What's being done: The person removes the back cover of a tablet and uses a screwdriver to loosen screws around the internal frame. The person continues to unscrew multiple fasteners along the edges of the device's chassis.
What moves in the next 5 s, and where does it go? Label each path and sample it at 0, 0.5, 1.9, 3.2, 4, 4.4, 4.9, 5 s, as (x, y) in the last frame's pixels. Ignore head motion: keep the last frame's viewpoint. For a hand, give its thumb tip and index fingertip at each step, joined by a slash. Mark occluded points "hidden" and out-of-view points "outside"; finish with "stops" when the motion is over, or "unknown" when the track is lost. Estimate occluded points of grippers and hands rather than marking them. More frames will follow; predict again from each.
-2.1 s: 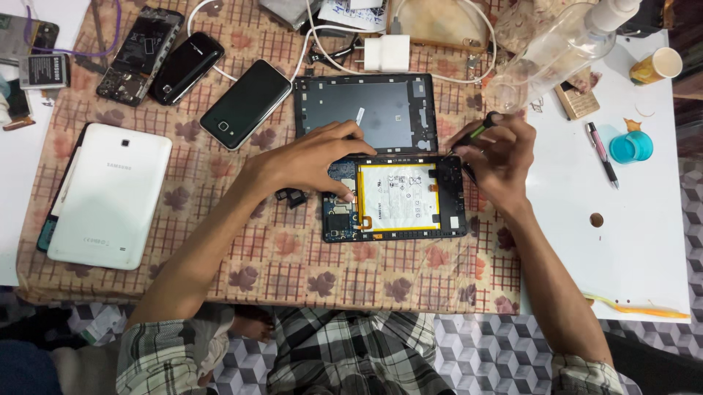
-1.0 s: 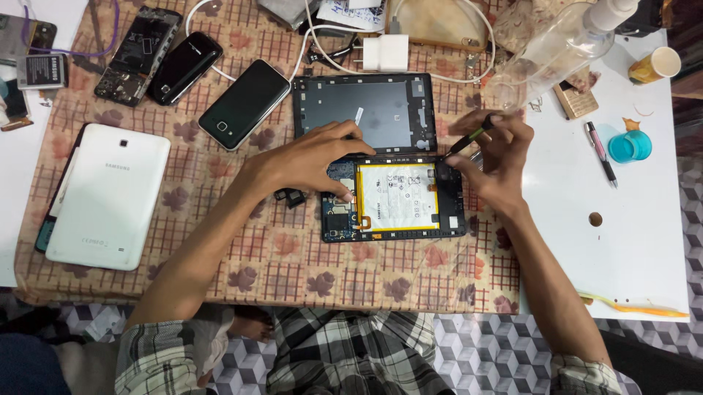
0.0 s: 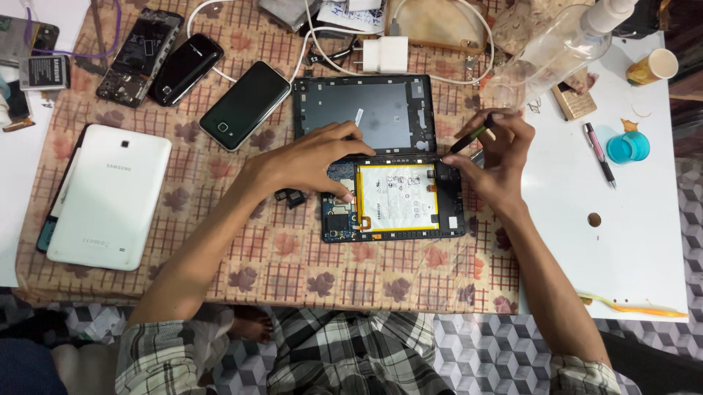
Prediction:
green and black precision screwdriver: (470, 136) (474, 136) (493, 131) (432, 132) (488, 143) (498, 150) stops
right hand: (449, 161)/(496, 124) (458, 148)/(495, 117) (470, 144)/(519, 118) (426, 136)/(427, 129) (477, 158)/(484, 149) (483, 156)/(515, 125) (480, 157)/(512, 130) (480, 157)/(511, 131)

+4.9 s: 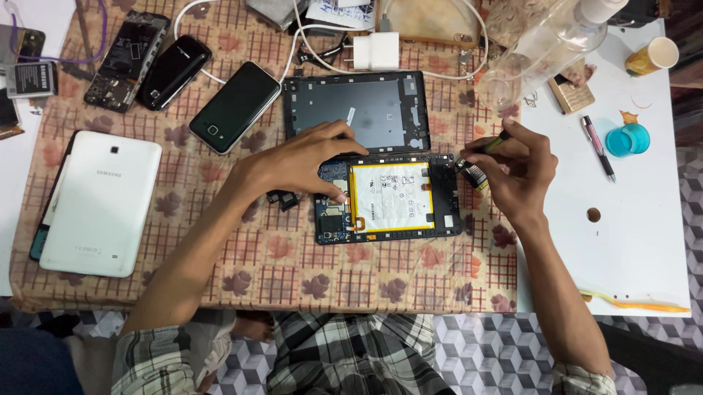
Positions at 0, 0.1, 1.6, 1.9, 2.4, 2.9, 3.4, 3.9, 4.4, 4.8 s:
green and black precision screwdriver: (490, 145) (490, 145) (474, 153) (479, 149) stops
right hand: (474, 151)/(506, 123) (474, 152)/(505, 124) (463, 168)/(483, 137) (466, 167)/(494, 136) (463, 168)/(498, 136) (459, 167)/(500, 126) (469, 164)/(505, 137) (457, 178)/(499, 138) (470, 163)/(508, 138) (471, 173)/(510, 140)

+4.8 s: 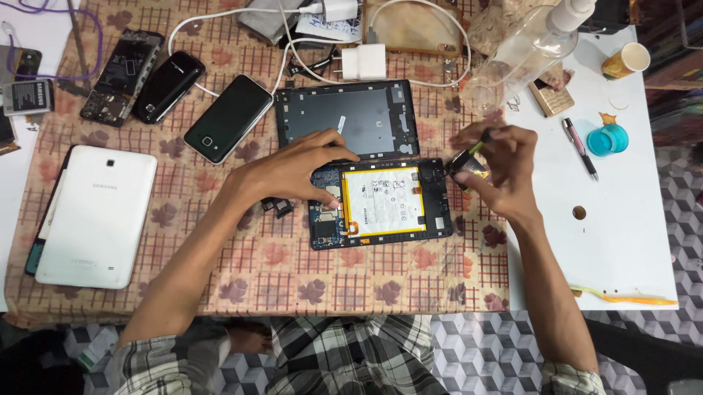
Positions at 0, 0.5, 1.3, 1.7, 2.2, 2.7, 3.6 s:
green and black precision screwdriver: (469, 153) (474, 149) (470, 151) (474, 152) (472, 151) (472, 151) (446, 172)
right hand: (460, 175)/(495, 141) (462, 161)/(500, 130) (457, 176)/(496, 141) (462, 164)/(501, 133) (462, 165)/(496, 137) (458, 164)/(497, 135) (443, 181)/(445, 173)

